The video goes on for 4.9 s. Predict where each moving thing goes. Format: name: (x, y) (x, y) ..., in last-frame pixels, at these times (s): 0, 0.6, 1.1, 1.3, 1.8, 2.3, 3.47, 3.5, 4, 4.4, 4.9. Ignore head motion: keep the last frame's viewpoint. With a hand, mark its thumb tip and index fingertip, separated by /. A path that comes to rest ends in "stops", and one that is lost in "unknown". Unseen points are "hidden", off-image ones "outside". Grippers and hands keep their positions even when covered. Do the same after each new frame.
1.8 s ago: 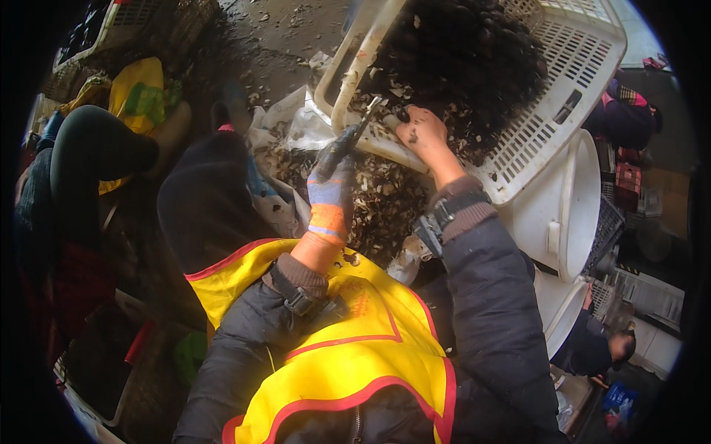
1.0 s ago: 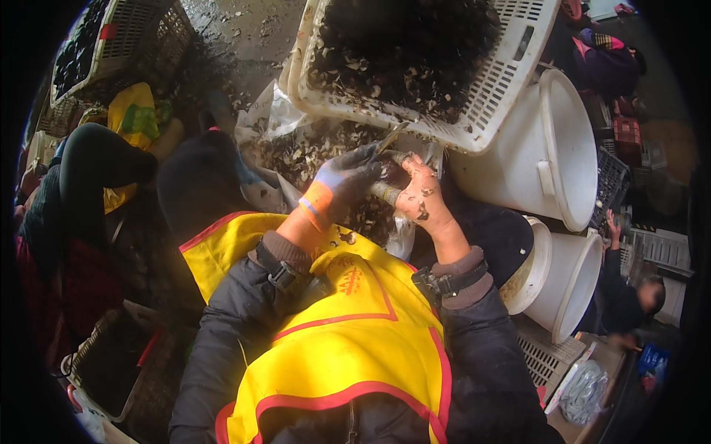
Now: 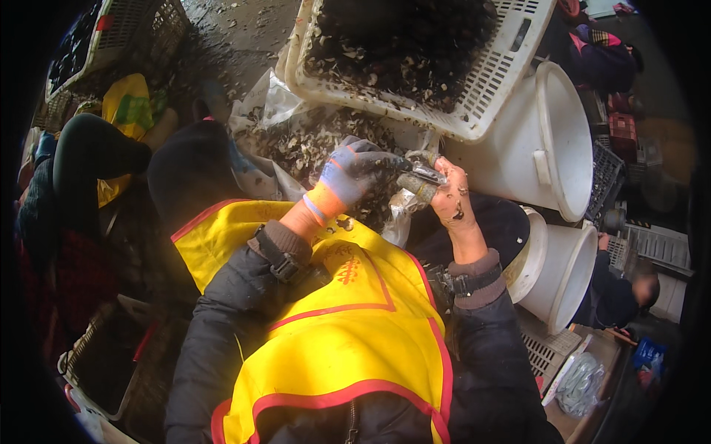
metal peeling knife: (420, 172) (425, 173) (414, 150) (409, 149) (383, 138) (403, 150) (406, 157) (421, 174) (418, 168) (408, 153) (414, 158)
water chestnut: (422, 170) (417, 170) (405, 168) (406, 176) (419, 167) (434, 152) (410, 170) (411, 166) (408, 166) stops
left hand: (375, 173)/(387, 162) (377, 172)/(391, 161) (391, 172)/(393, 148) (390, 168)/(393, 155) (365, 149)/(369, 136) (372, 160)/(380, 145) (369, 163)/(384, 149) (376, 169)/(393, 159) (369, 165)/(382, 151) (372, 165)/(387, 147) (367, 161)/(384, 146)
right hand: (405, 182)/(409, 161) (392, 192)/(395, 162) (391, 180)/(399, 157) (390, 190)/(393, 169) (407, 181)/(410, 160) (418, 162)/(431, 145) (392, 189)/(396, 164) (390, 191)/(393, 166) (431, 166)/(417, 154) (428, 163)/(417, 149) (421, 165)/(410, 157)

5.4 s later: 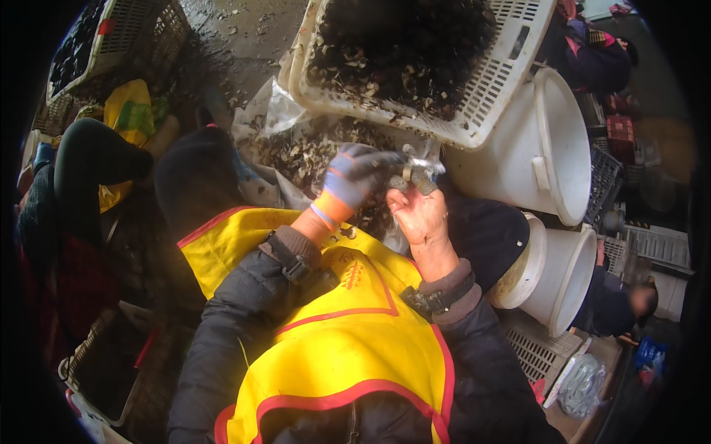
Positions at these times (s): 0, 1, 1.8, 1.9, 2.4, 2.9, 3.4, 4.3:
metal peeling knife: (420, 164) (422, 169) (417, 166) (387, 146) (393, 151) (390, 155) (369, 132) (361, 108)
left hand: (378, 174)/(389, 157) (374, 167)/(388, 153) (377, 171)/(388, 158) (368, 161)/(373, 147) (371, 166)/(382, 150) (368, 167)/(374, 153) (347, 149)/(349, 136) (344, 132)/(347, 120)
right hand: (423, 170)/(416, 158) (420, 169)/(412, 154) (416, 170)/(411, 160) (421, 169)/(414, 157) (409, 171)/(406, 160) (412, 173)/(403, 161) (428, 127)/(418, 122) (386, 76)/(389, 64)

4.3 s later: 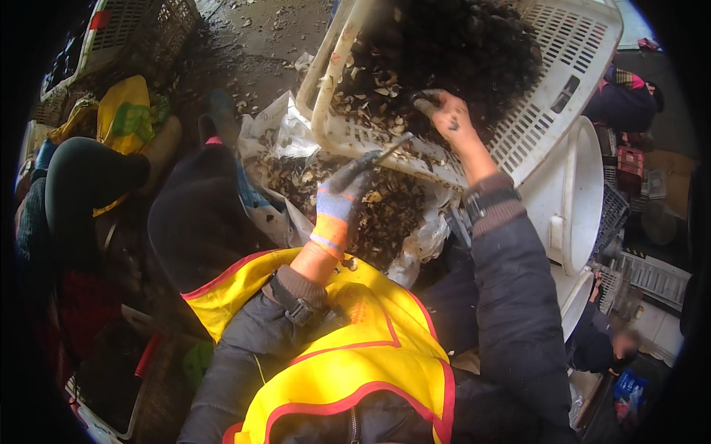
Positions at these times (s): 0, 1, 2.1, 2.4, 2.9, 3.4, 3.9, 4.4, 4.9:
metal peeling knife: (389, 149) (418, 206) (429, 205) (426, 213) (412, 197) (419, 218) (416, 207) (438, 204) (445, 239)
water chestnut: hidden hidden (471, 242) hidden hidden hidden hidden (426, 268) hidden
water chestnut: (423, 100) (446, 234) (460, 216) (455, 218) (431, 233) (450, 216) (446, 225) (416, 230) (442, 246)
left hand: (368, 175)/(370, 159) (389, 214)/(395, 200) (387, 214)/(401, 199) (384, 222)/(403, 204) (393, 216)/(401, 205) (386, 227)/(404, 208) (392, 222)/(403, 220) (411, 231)/(416, 202) (397, 230)/(409, 218)
right hand: (417, 106)/(421, 91) (428, 247)/(432, 228) (440, 230)/(454, 210) (443, 225)/(460, 208) (423, 242)/(434, 225) (445, 229)/(457, 207) (436, 235)/(453, 212) (422, 247)/(420, 227) (430, 253)/(433, 231)

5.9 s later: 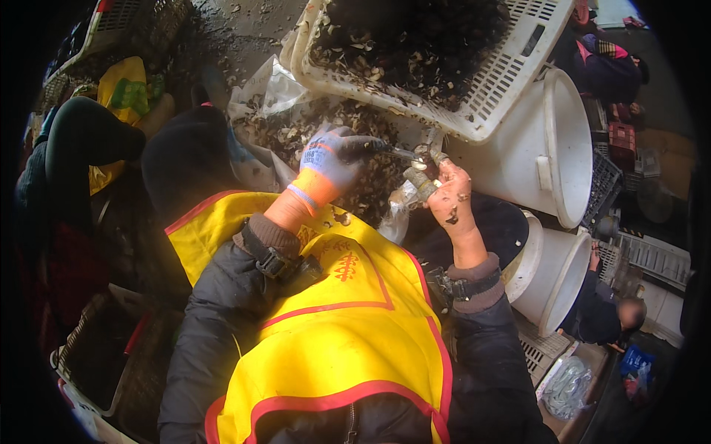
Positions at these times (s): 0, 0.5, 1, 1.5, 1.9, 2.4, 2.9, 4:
metal peeling knife: (400, 152) (387, 138) (406, 151) (384, 128) (421, 160) (413, 154) (411, 149) (386, 135)
water chestnut: (421, 162) (410, 168) (406, 162) (408, 159) (405, 155) (399, 160) (397, 159) (400, 155)
left hand: (366, 159)/(373, 145) (368, 145)/(375, 132) (367, 161)/(380, 144) (369, 151)/(381, 134) (374, 159)/(392, 146) (372, 158)/(386, 142) (368, 155)/(382, 141) (365, 150)/(372, 130)
right hand: (407, 177)/(413, 160) (402, 178)/(405, 160) (421, 161)/(412, 151) (419, 162)/(412, 150) (421, 157)/(411, 147) (413, 161)/(406, 153) stops

